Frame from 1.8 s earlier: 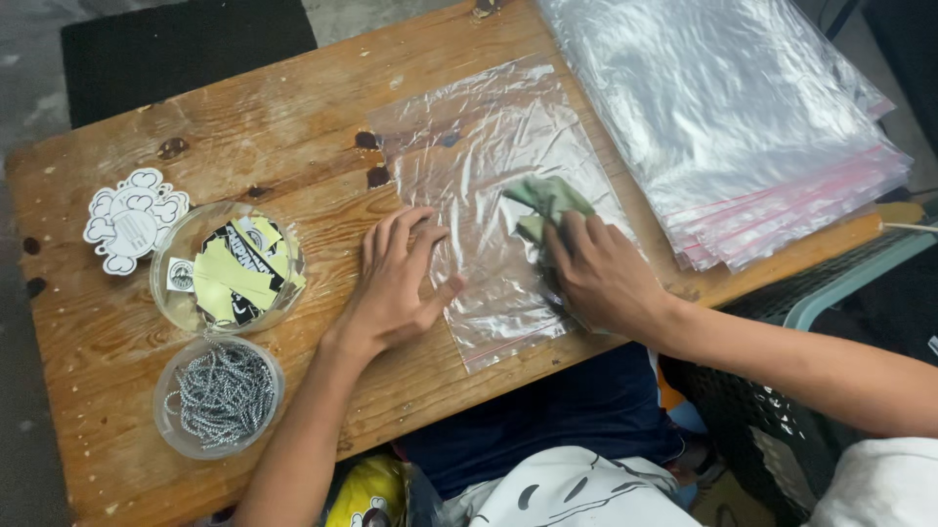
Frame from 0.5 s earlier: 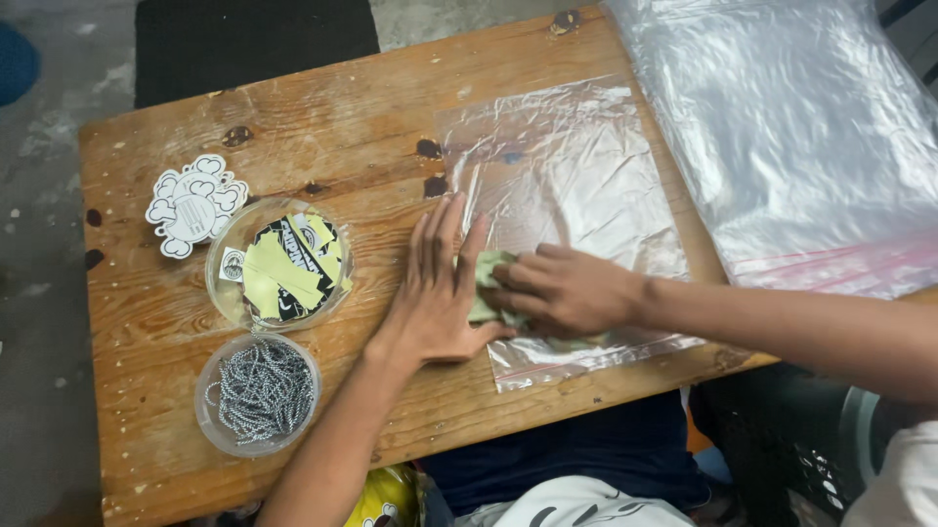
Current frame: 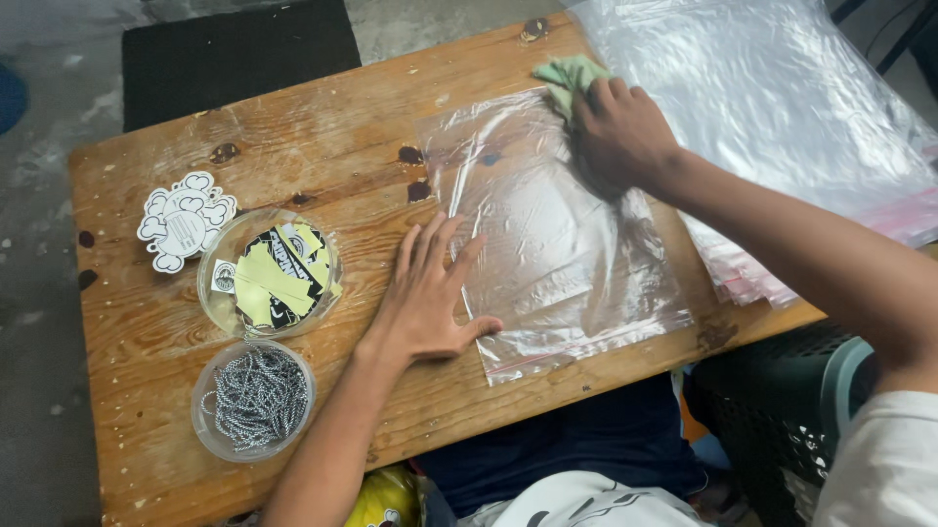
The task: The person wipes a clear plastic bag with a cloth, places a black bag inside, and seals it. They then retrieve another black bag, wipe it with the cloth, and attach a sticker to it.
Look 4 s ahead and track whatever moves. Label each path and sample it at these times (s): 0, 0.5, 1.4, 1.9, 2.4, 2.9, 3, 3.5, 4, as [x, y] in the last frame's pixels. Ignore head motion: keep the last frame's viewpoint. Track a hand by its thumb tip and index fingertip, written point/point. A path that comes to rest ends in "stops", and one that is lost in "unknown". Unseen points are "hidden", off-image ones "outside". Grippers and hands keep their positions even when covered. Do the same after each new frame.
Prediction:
green cloth: [572, 83] [500, 247] [654, 242] [571, 60] [474, 267] [394, 166] [435, 126] [440, 168] [526, 265]
left hand: [505, 326]/[483, 234] [486, 296]/[480, 223] [510, 331]/[484, 238] [508, 330]/[487, 239] [492, 299]/[449, 215] [481, 290]/[445, 212] [483, 281]/[466, 222] [456, 271]/[439, 203] [498, 298]/[494, 243]
right hand: [566, 128]/[582, 98] [524, 283]/[500, 247] [663, 297]/[651, 261] [571, 100]/[578, 81] [503, 322]/[481, 296] [430, 215]/[415, 192] [458, 177]/[452, 148] [453, 237]/[446, 212] [561, 297]/[531, 267]

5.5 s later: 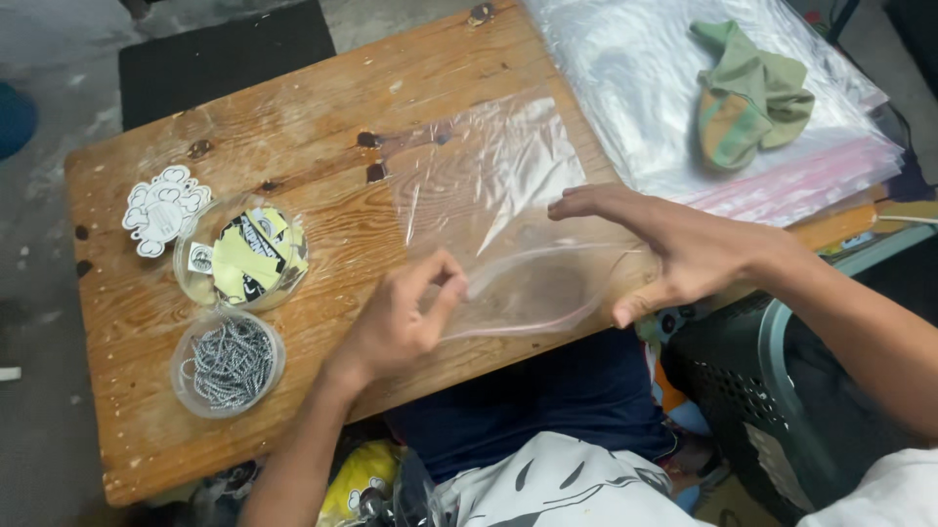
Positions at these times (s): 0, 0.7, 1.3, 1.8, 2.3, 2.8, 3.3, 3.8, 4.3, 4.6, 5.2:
green cloth: [749, 102] [749, 102] [747, 77] [437, 146] [393, 323] [394, 331] [344, 151] [384, 148] [428, 220] [535, 183] [448, 280]
clear plastic zip bag: [501, 217] [468, 201] [482, 197] [474, 198] [467, 199] [470, 198] [460, 186] [466, 192] [464, 194] [454, 195] [463, 192]
left hand: [462, 282]/[459, 302] [384, 178]/[330, 147] [425, 237]/[416, 187] [393, 237]/[389, 194] [386, 248]/[388, 197] [386, 247]/[385, 201] [440, 277]/[370, 194] [444, 289]/[392, 200] [444, 297]/[411, 218] [446, 299]/[410, 222] [439, 296]/[417, 219]
right hand: [616, 324]/[550, 214] [501, 72]/[505, 95] [702, 116]/[737, 61] [494, 191]/[451, 146] [453, 356]/[431, 339] [443, 366]/[437, 352] [374, 167]/[351, 143] [426, 170]/[400, 147] [463, 264]/[442, 237] [561, 224]/[547, 183] [489, 307]/[459, 274]

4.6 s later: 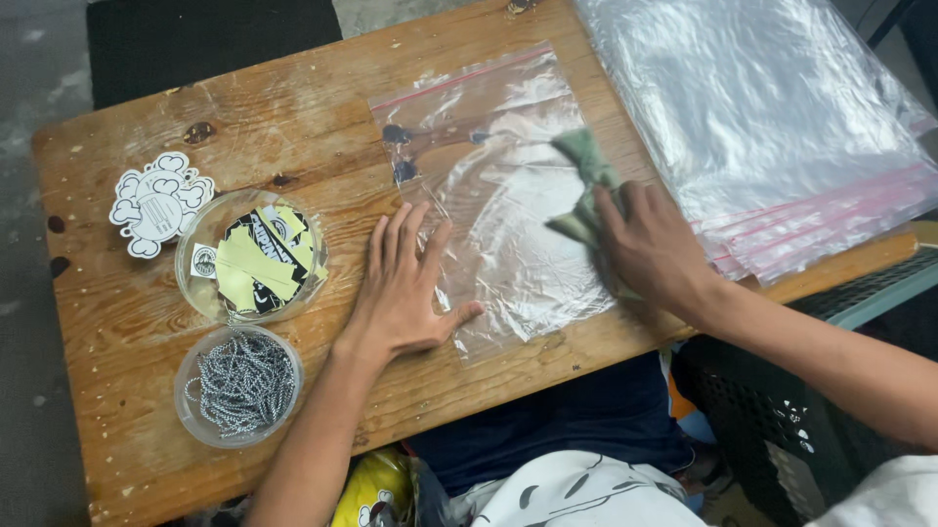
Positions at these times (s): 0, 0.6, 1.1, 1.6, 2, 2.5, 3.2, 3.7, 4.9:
green cloth: [589, 193] [493, 297] [473, 313] [436, 238] [552, 75] [676, 229] [768, 130] stops
clear plastic zip bag: [498, 201] [511, 199] [511, 202] [509, 198] [515, 203] [522, 207] [493, 170] [500, 196] [482, 174]
left hand: [486, 315]/[447, 227] [484, 314]/[456, 225] [455, 273]/[444, 215] [470, 281]/[416, 198] [475, 288]/[455, 214] [497, 313]/[505, 282] [264, 86]/[381, 63] [515, 346]/[497, 320] [535, 369]/[507, 328]
right hand: [605, 235]/[595, 192] [531, 323]/[501, 287] [509, 352]/[482, 332] [439, 247]/[417, 229] [558, 98]/[565, 81] [728, 239]/[678, 211] [661, 216]/[654, 234] [574, 190]/[583, 173] [668, 303]/[672, 250]

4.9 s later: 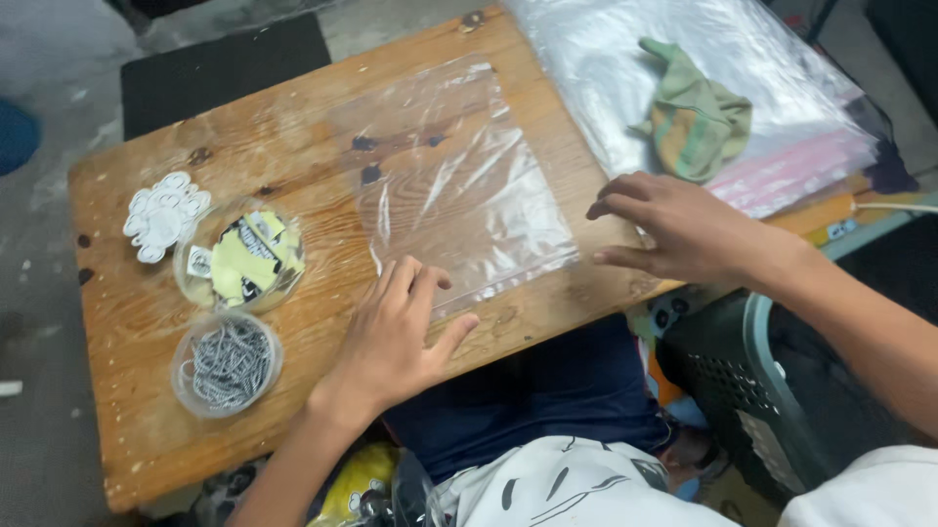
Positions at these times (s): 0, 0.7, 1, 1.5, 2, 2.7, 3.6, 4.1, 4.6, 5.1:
clear plastic zip bag: [451, 190] [451, 190] [451, 190] [451, 190] [451, 190] [451, 190] [451, 190] [438, 178] [444, 162] [430, 157]
black bag with skull tag: hidden [855, 418] [830, 423] outside [597, 235] [483, 217] [470, 244] [582, 260] [545, 295] [515, 244]
left hand: [469, 325]/[442, 291] [763, 356]/[772, 332] [722, 373]/[714, 350] outside/[916, 230] [543, 148]/[503, 164] [426, 172]/[428, 197] [450, 206]/[472, 220] [451, 287]/[446, 283] [454, 241]/[452, 252] [451, 207]/[442, 223]
right hand: [592, 264]/[594, 217] [842, 443]/[872, 461] [831, 448]/[850, 455] outside [668, 257]/[662, 194] [560, 205]/[536, 144] [517, 280]/[491, 214] [621, 269]/[606, 200] [627, 335]/[576, 269] [591, 290]/[550, 218]

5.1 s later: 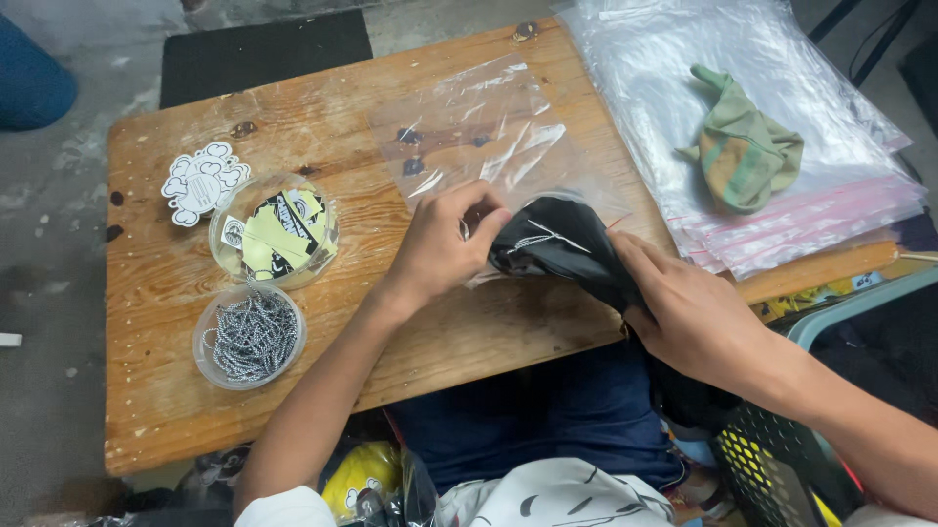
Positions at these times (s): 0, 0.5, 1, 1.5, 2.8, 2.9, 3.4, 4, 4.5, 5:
clear plastic zip bag: [487, 161] [492, 162] [494, 173] [489, 167] [423, 209] [423, 209] [423, 209] [423, 209] [447, 203] [485, 180]
black bag with skull tag: [572, 256] [515, 242] [519, 243] [498, 200] [496, 176] stops
black logo sticker: hidden hidden hidden hidden hidden hidden hidden hidden [302, 164] [580, 258]
left hand: [508, 212]/[497, 227] [535, 247]/[522, 239] [501, 313]/[477, 275] [510, 322]/[463, 266] [202, 267]/[209, 274] [188, 266]/[202, 276] [272, 215]/[287, 224] [314, 286]/[316, 299] [448, 267]/[440, 254] [492, 277]/[489, 264]
right hand: [635, 313]/[603, 235] [545, 232]/[575, 169] [584, 322]/[600, 265] [600, 273]/[585, 232] [292, 252]/[299, 225] [301, 248]/[305, 229] [291, 199]/[301, 201] [297, 234]/[315, 239] [323, 155]/[319, 151] [618, 252]/[613, 250]

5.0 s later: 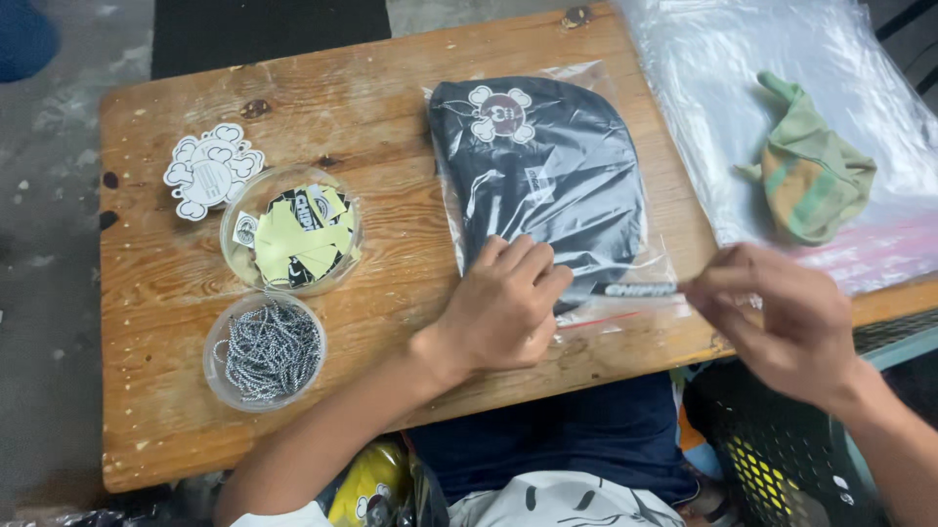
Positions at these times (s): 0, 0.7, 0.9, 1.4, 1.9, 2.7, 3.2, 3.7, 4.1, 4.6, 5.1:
clear plastic zip bag: [547, 202] [548, 190] [548, 190] [551, 192] [559, 189] stops
black logo sticker: [639, 290] [522, 196] [525, 194] [534, 199] stops
left hand: [541, 306]/[542, 294] [560, 309]/[557, 304] [556, 309]/[560, 296] [541, 319]/[538, 300] [544, 314]/[535, 296] [555, 321]/[547, 303] stops
right hand: [697, 298]/[692, 295] [526, 295]/[529, 218] [536, 312]/[528, 226] [690, 308]/[689, 300] [696, 294]/[699, 301] [675, 305]/[693, 297] [668, 312]/[688, 303] [668, 303]/[686, 306] [663, 305]/[678, 310] [652, 313]/[667, 312] [645, 309]/[660, 314]

